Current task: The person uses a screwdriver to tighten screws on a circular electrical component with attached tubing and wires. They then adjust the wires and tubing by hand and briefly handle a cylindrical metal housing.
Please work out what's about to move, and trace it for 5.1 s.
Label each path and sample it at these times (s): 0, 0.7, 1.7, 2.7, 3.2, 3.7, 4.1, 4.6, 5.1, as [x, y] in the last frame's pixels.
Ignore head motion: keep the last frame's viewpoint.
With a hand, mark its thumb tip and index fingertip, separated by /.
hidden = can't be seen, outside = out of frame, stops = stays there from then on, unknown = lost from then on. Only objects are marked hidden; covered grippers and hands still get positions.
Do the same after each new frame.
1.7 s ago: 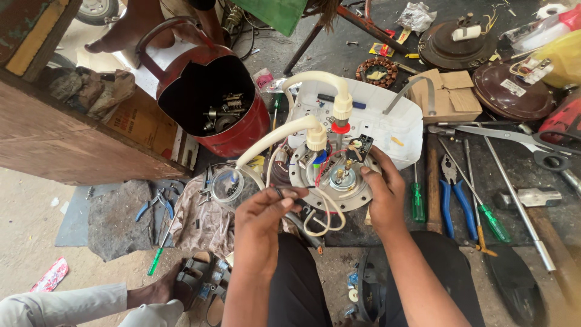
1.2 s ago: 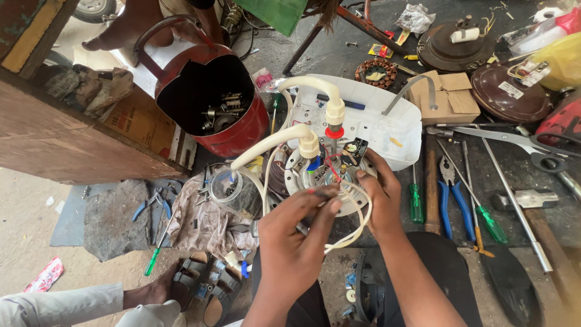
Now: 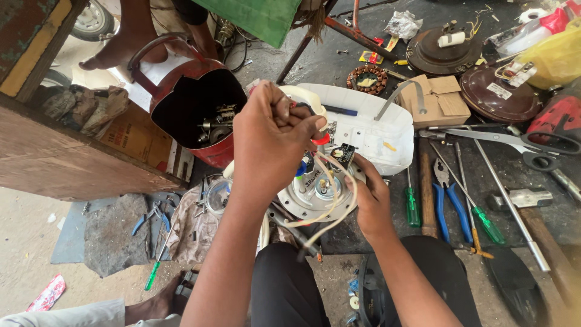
round heating element assembly with tubes and wires: [318, 185] [317, 186] [320, 184] [319, 184] [318, 184] [329, 177] stops
left hand: [320, 116]/[284, 115] [313, 113]/[304, 110] [309, 130]/[302, 98] [296, 107]/[300, 100] [299, 113]/[299, 103] [310, 150]/[291, 111] [291, 208]/[279, 195] [310, 215]/[312, 209] [303, 228]/[315, 223]
right hand: [351, 179]/[352, 156] [348, 180]/[350, 156] [354, 177]/[356, 154] [353, 177]/[353, 154] [354, 177]/[354, 154] [362, 173]/[362, 151] stops

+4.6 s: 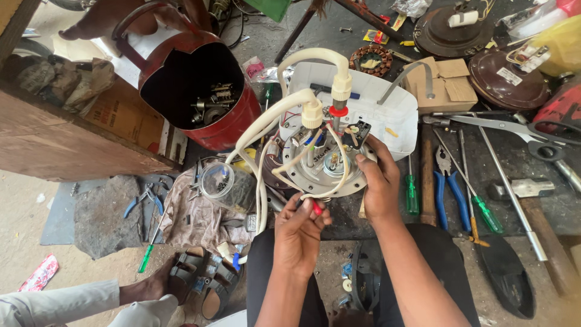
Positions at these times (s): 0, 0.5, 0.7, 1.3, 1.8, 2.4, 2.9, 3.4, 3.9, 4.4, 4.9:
left hand: [307, 200]/[310, 195] [301, 214]/[313, 209] [302, 216]/[313, 213] [310, 229]/[315, 219] [301, 227]/[309, 208] [286, 237]/[281, 215] [258, 212]/[266, 195] [242, 179]/[257, 166] [226, 187]/[254, 187] [227, 190]/[258, 195] [230, 190]/[261, 199]

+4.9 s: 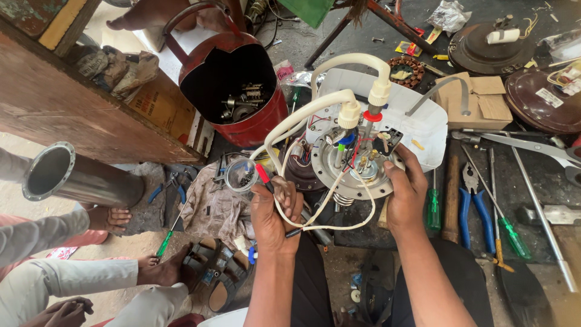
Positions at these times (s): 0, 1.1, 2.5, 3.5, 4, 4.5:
round heating element assembly with tubes and wires: [356, 163] [365, 168] [355, 165] [348, 167] [355, 168] [349, 148]
flanged cylindrical metal housing: [82, 180] [79, 176] [317, 291] [363, 290] [375, 292] [371, 296]
left hand: [253, 186]/[281, 198] [117, 186]/[31, 162] outside [332, 325]/[323, 309] outside/[336, 310] [350, 326]/[343, 311]
right hand: [389, 163]/[391, 141] [399, 172]/[403, 151] [383, 169]/[394, 140] [374, 173]/[383, 140] [381, 171]/[371, 143] [377, 148]/[368, 121]

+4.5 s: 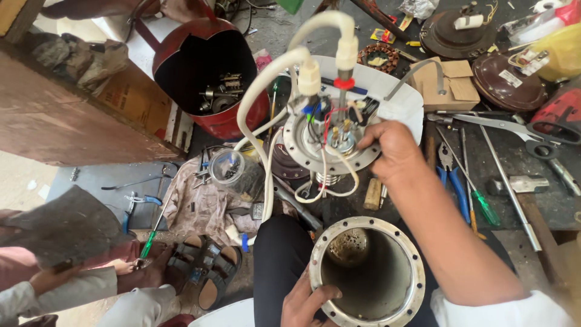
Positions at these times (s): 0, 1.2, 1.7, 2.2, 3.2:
round heating element assembly with tubes and wires: [332, 134] [412, 124] [419, 103] [476, 102] [485, 101]
flanged cylindrical metal housing: [365, 271] [387, 242] [345, 196] [362, 193] [356, 195]
left hand: [343, 306]/[335, 292] [362, 277]/[361, 253] [341, 215]/[322, 186] [349, 223]/[330, 188] [365, 229]/[348, 208]
right hand: [359, 133]/[349, 107] [471, 94]/[452, 44] [480, 68]/[455, 31] [540, 70]/[526, 22] [552, 68]/[536, 11]

